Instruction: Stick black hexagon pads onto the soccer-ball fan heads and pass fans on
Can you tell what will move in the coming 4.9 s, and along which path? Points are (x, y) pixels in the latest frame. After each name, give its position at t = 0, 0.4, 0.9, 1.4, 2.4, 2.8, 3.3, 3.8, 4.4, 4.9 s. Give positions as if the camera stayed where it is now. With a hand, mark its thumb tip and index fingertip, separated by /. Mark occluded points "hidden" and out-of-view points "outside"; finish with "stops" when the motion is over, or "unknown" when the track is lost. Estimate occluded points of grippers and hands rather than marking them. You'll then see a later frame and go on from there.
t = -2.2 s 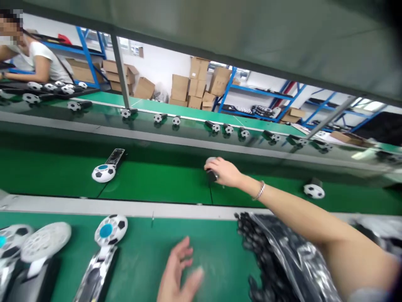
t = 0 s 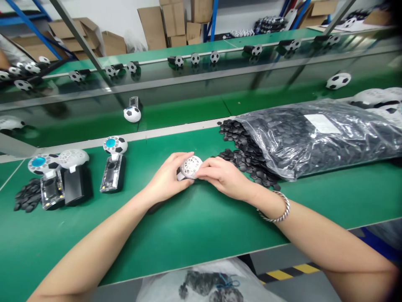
left hand: (192, 180)/(195, 154) (195, 178)/(195, 156) (196, 178)/(196, 157) (195, 177)/(194, 154) (176, 173)/(198, 158) (176, 173)/(199, 159) (178, 171)/(197, 157) (200, 179)/(194, 155) (200, 177)/(197, 157) (198, 182)/(198, 158)
right hand: (200, 176)/(195, 178) (196, 175)/(196, 162) (196, 175)/(196, 158) (196, 176)/(193, 157) (212, 163)/(210, 162) (210, 165)/(206, 163) (210, 164)/(205, 165) (200, 173)/(202, 174) (198, 174)/(204, 171) (213, 155)/(214, 153)

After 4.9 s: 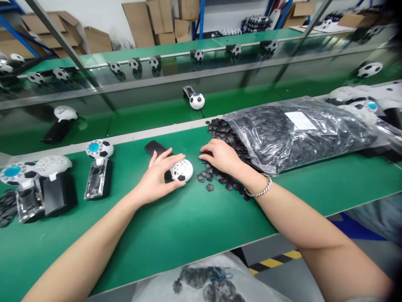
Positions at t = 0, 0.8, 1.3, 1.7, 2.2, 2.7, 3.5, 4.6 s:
soccer-ball fan with black handle: (176, 166) (175, 168) (175, 167) (176, 170) (177, 169) (175, 171) (176, 170) (39, 104)
soccer-ball fan with black handle: (62, 120) (62, 120) (62, 120) (62, 120) (62, 120) (62, 120) (62, 120) (141, 104)
left hand: (186, 183)/(186, 158) (188, 186)/(188, 163) (188, 181)/(190, 166) (190, 183)/(188, 166) (180, 185)/(185, 162) (182, 183)/(187, 166) (184, 180)/(186, 167) (145, 121)/(136, 109)
right hand: (202, 155)/(202, 153) (192, 176)/(192, 177) (188, 177)/(192, 175) (197, 181)/(197, 175) (203, 175)/(202, 177) (189, 177)/(188, 178) (186, 176)/(189, 174) (199, 176)/(193, 175)

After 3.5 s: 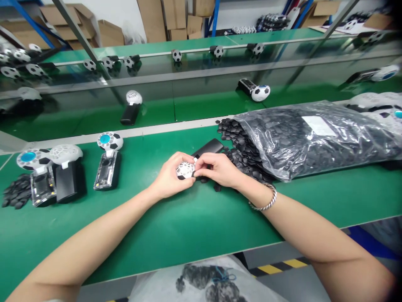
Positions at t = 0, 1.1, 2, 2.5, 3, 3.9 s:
soccer-ball fan with black handle: (189, 167) (59, 91) stops
soccer-ball fan with black handle: (133, 104) (155, 93) (187, 163) (185, 164) (184, 164) (184, 157)
left hand: (192, 178)/(194, 165) (156, 115)/(146, 103) (180, 173)/(194, 148) (179, 173)/(193, 149) (193, 170)/(194, 149) (194, 169)/(189, 150)
right hand: (194, 173)/(197, 172) (207, 175)/(201, 173) (205, 164)/(199, 162) (201, 168)/(197, 167) (192, 167)/(186, 166) (192, 166)/(191, 152)

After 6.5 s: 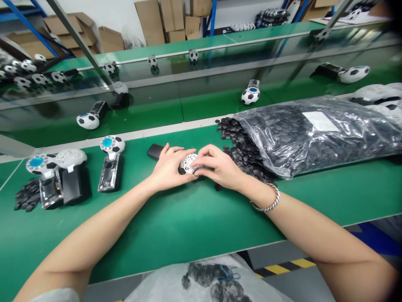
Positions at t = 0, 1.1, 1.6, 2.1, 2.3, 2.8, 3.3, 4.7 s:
left hand: (198, 177)/(197, 153) (198, 176)/(196, 155) (195, 183)/(198, 159) (188, 183)/(200, 159) (191, 184)/(200, 159) (200, 183)/(199, 159) (197, 182)/(199, 161) (200, 182)/(201, 164)
right hand: (195, 172)/(192, 166) (194, 173)/(191, 153) (210, 162)/(210, 160) (206, 166)/(202, 165) (201, 173)/(198, 176) (198, 177)/(198, 177) (196, 177)/(197, 176) (203, 163)/(206, 161)

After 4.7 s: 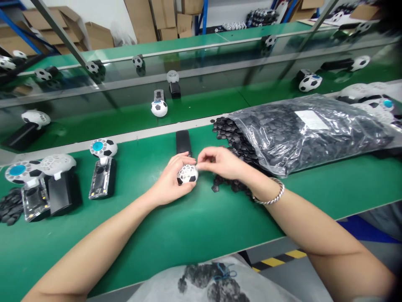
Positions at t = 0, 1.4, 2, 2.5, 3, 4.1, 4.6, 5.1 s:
soccer-ball fan with black handle: (187, 168) (184, 166) (184, 166) (187, 161) hidden (232, 86) stops
soccer-ball fan with black handle: (159, 105) (159, 105) (159, 105) (159, 105) (159, 105) (189, 159) stops
left hand: (197, 184)/(197, 166) (190, 178)/(188, 158) (191, 179)/(188, 159) (188, 171)/(186, 155) unknown
right hand: (199, 164)/(202, 162) (200, 167)/(193, 166) (194, 173)/(192, 174) (196, 164)/(198, 164) (220, 153)/(221, 153) (213, 151)/(211, 153) (205, 158)/(205, 158) (199, 170)/(202, 166)

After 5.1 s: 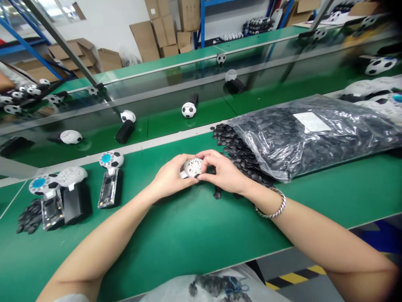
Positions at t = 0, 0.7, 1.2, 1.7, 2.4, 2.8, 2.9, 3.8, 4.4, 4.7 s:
soccer-ball fan with black handle: (190, 169) (191, 171) (188, 170) (187, 169) (183, 166) (183, 166) (182, 166) (187, 166) stops
left hand: (198, 179)/(197, 159) (193, 179)/(194, 156) (180, 173)/(198, 159) (180, 176)/(198, 159) (193, 180)/(190, 155) (193, 176)/(190, 157) (193, 176)/(191, 157) (191, 182)/(199, 165) (191, 181)/(197, 166) (196, 182)/(198, 165)
right hand: (200, 177)/(203, 173) (208, 168)/(210, 164) (214, 171)/(215, 171) (211, 168)/(204, 167) (201, 172)/(198, 173) (196, 173)/(199, 174) (195, 173)/(198, 174) (214, 156)/(210, 157) (202, 171)/(200, 173) (197, 177)/(198, 179)

